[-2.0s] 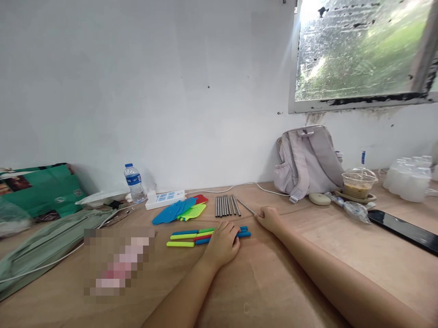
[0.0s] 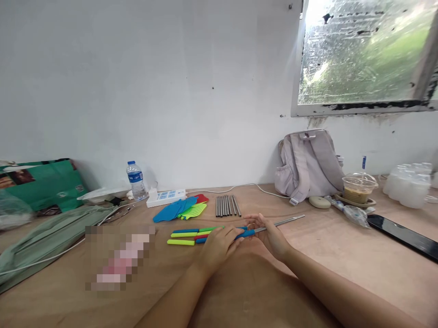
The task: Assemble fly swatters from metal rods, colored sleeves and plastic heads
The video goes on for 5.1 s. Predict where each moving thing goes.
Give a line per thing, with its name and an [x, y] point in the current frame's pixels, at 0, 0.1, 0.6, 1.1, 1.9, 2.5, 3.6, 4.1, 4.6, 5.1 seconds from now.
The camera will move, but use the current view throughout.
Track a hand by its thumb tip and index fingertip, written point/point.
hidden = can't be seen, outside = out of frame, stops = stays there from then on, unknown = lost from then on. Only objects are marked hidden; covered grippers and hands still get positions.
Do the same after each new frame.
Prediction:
metal rod: [279, 223] [279, 228] [273, 226] [269, 229] [270, 210] [267, 209] [248, 222] [247, 225] [255, 227] [254, 229]
blue handle sleeve: [246, 234] [249, 236] [245, 235] [244, 238] [267, 251] [270, 250] [288, 232] [290, 227] [292, 225] [291, 229]
blue swatter head: [167, 213] [167, 213] [167, 213] [167, 213] [167, 211] [168, 212] [219, 225] [217, 226] [221, 229] [222, 232]
left hand: [243, 240]/[246, 234] [246, 241]/[249, 236] [241, 241]/[247, 236] [240, 243]/[245, 238] [170, 221]/[179, 210] [173, 223]/[176, 214] [209, 211]/[207, 207] [208, 211]/[206, 208] [222, 225]/[215, 209] [224, 227]/[215, 212]
right hand: [259, 214]/[246, 221] [254, 219]/[242, 223] [248, 223]/[245, 224] [261, 225]/[256, 227] [259, 212]/[264, 227] [259, 213]/[263, 225] [253, 226]/[241, 219] [252, 227]/[242, 225] [253, 228]/[255, 229] [251, 232]/[253, 233]

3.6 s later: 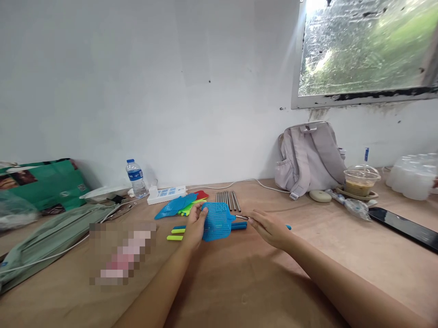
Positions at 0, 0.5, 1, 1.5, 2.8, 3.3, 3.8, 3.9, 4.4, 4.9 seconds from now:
metal rod: [246, 218] [245, 221] [254, 222] [252, 224] [293, 206] [297, 211] stops
metal rod: [237, 201] [237, 201] [237, 201] [237, 201] [237, 201] [237, 201] [240, 203] [242, 202] [245, 204] [262, 202]
blue handle sleeve: [286, 227] [288, 222] [290, 220] [289, 224] hidden [324, 228] stops
blue swatter head: [216, 221] [215, 222] [219, 225] [220, 228] [277, 198] stops
left hand: [207, 207]/[206, 203] [206, 207]/[205, 204] [220, 221]/[213, 205] [222, 223]/[213, 209] [189, 205]/[190, 209] [216, 219]/[217, 221] [233, 239]/[237, 228] [234, 239]/[238, 230] [241, 242]/[246, 238] [240, 237]/[249, 233]
right hand: [251, 221]/[240, 215] [250, 223]/[240, 220] [251, 223]/[254, 224] [249, 228]/[252, 229] [296, 212]/[292, 209] [252, 217]/[244, 212] [248, 211]/[248, 212] [249, 210]/[250, 212] [253, 206]/[255, 211] [263, 204]/[260, 209]

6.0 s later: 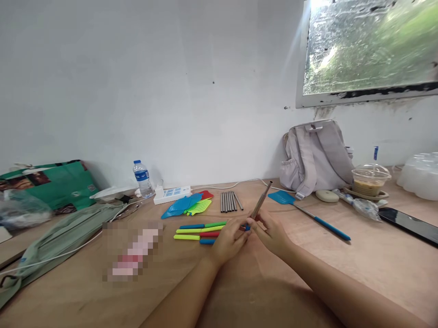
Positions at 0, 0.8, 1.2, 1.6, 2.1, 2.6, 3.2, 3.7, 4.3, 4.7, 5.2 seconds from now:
metal rod: [261, 200] [249, 199] [250, 198] [255, 197] [253, 198] [259, 197] [263, 196] [249, 211] [254, 213] [254, 217] [255, 218]
blue handle sleeve: [245, 228] [253, 234] [253, 235] [254, 233] [256, 231] [257, 231] [271, 232] [293, 226] [297, 217] stops
blue swatter head: [177, 209] [177, 209] [176, 208] [176, 208] [177, 210] [180, 206] [213, 206] [218, 210] [219, 213] [223, 216] [224, 218]
left hand: [251, 232]/[253, 221] [179, 214]/[185, 206] [178, 218]/[185, 207] [182, 217]/[182, 208] [181, 218]/[185, 212] [172, 206]/[173, 205] [201, 202]/[199, 202] [206, 205]/[204, 204] [218, 211]/[212, 203] [225, 214]/[217, 208] [229, 216]/[219, 212]
right hand: [250, 220]/[250, 222] [249, 221]/[248, 227] [250, 222]/[248, 226] [253, 217]/[250, 213] [254, 213]/[254, 220] [255, 211]/[259, 219] [264, 210]/[255, 199] [256, 216]/[252, 218] [258, 217]/[253, 215] [258, 219]/[255, 218] [259, 221]/[256, 220]

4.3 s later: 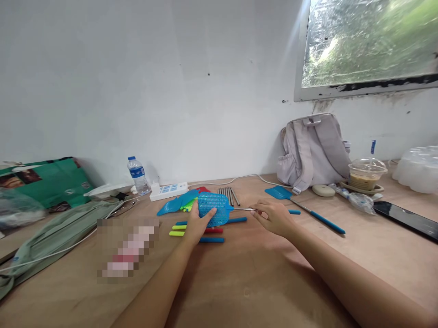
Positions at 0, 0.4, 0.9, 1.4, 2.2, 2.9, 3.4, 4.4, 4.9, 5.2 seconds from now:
metal rod: [249, 210] [250, 213] [250, 214] [246, 212] [298, 199] [302, 204] stops
metal rod: [235, 196] [235, 196] [235, 196] [235, 196] [235, 196] [235, 196] [235, 196] [235, 196] [242, 199] [244, 199]
blue handle sleeve: [292, 212] [294, 212] [295, 212] [288, 218] [340, 214] [332, 218] stops
blue handle sleeve: [236, 220] [236, 220] [236, 220] [236, 220] [236, 220] [236, 220] [236, 220] [223, 207] [222, 214] [221, 217]
blue swatter head: [214, 210] [218, 213] [219, 214] [212, 210] [275, 191] stops
left hand: [214, 208]/[208, 200] [220, 211]/[213, 205] [224, 213]/[215, 208] [207, 204]/[201, 200] [195, 205]/[192, 204] [206, 215]/[207, 212] [211, 239]/[217, 235] [218, 212]/[222, 204] [219, 217]/[222, 214] [221, 219]/[223, 215]
right hand: [254, 213]/[249, 211] [254, 215]/[251, 214] [254, 216]/[252, 216] [256, 219]/[245, 212] [299, 201]/[298, 199] [273, 205]/[267, 197] [247, 222]/[240, 219] [241, 212]/[238, 204] [250, 207]/[252, 203] [257, 207]/[254, 210]

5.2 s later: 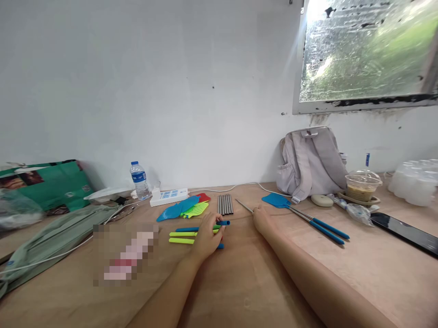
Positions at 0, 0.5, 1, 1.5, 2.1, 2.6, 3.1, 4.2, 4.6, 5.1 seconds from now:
metal rod: [245, 207] [277, 210] [267, 213] [267, 211] [273, 222] [273, 229] [262, 225] [275, 219] stops
blue handle sleeve: [223, 223] [231, 225] [231, 227] [233, 226] [236, 236] [242, 236] [236, 233] [247, 226] stops
left hand: [222, 226]/[224, 222] [228, 231]/[235, 224] [228, 233]/[235, 225] [228, 232]/[235, 224] [236, 240]/[240, 234] [240, 242]/[244, 237] [233, 239]/[236, 233] [177, 215]/[183, 215] [179, 216]/[182, 220] [181, 214]/[179, 217]
right hand: [257, 215]/[254, 218] [257, 211]/[255, 214] [248, 221]/[248, 219] [247, 221]/[247, 221] [258, 215]/[250, 228] [246, 222]/[234, 233] [259, 218]/[250, 219] [263, 211]/[261, 221] stops

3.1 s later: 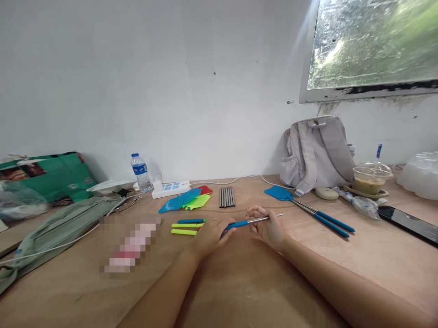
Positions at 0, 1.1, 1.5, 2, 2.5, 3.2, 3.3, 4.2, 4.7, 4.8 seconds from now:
metal rod: [264, 218] [278, 211] [278, 213] [278, 212] [262, 208] [246, 216] stops
blue handle sleeve: [237, 225] [248, 218] [247, 219] [248, 219] [276, 242] hidden hidden [289, 232] stops
blue swatter head: [174, 203] [170, 202] [174, 201] [174, 202] [186, 193] [218, 210] stops
left hand: [234, 231]/[237, 225] [178, 207]/[184, 207] [180, 208]/[183, 212] [182, 206]/[181, 209] [186, 196]/[181, 185] [215, 205]/[208, 198] [215, 205]/[209, 199] [216, 205]/[209, 200] [217, 207]/[210, 204] [216, 207]/[210, 204]
right hand: [261, 210]/[252, 212] [265, 203]/[263, 213] [265, 204]/[263, 214] [264, 205]/[264, 214] [258, 205]/[260, 212] [248, 220]/[237, 212] stops

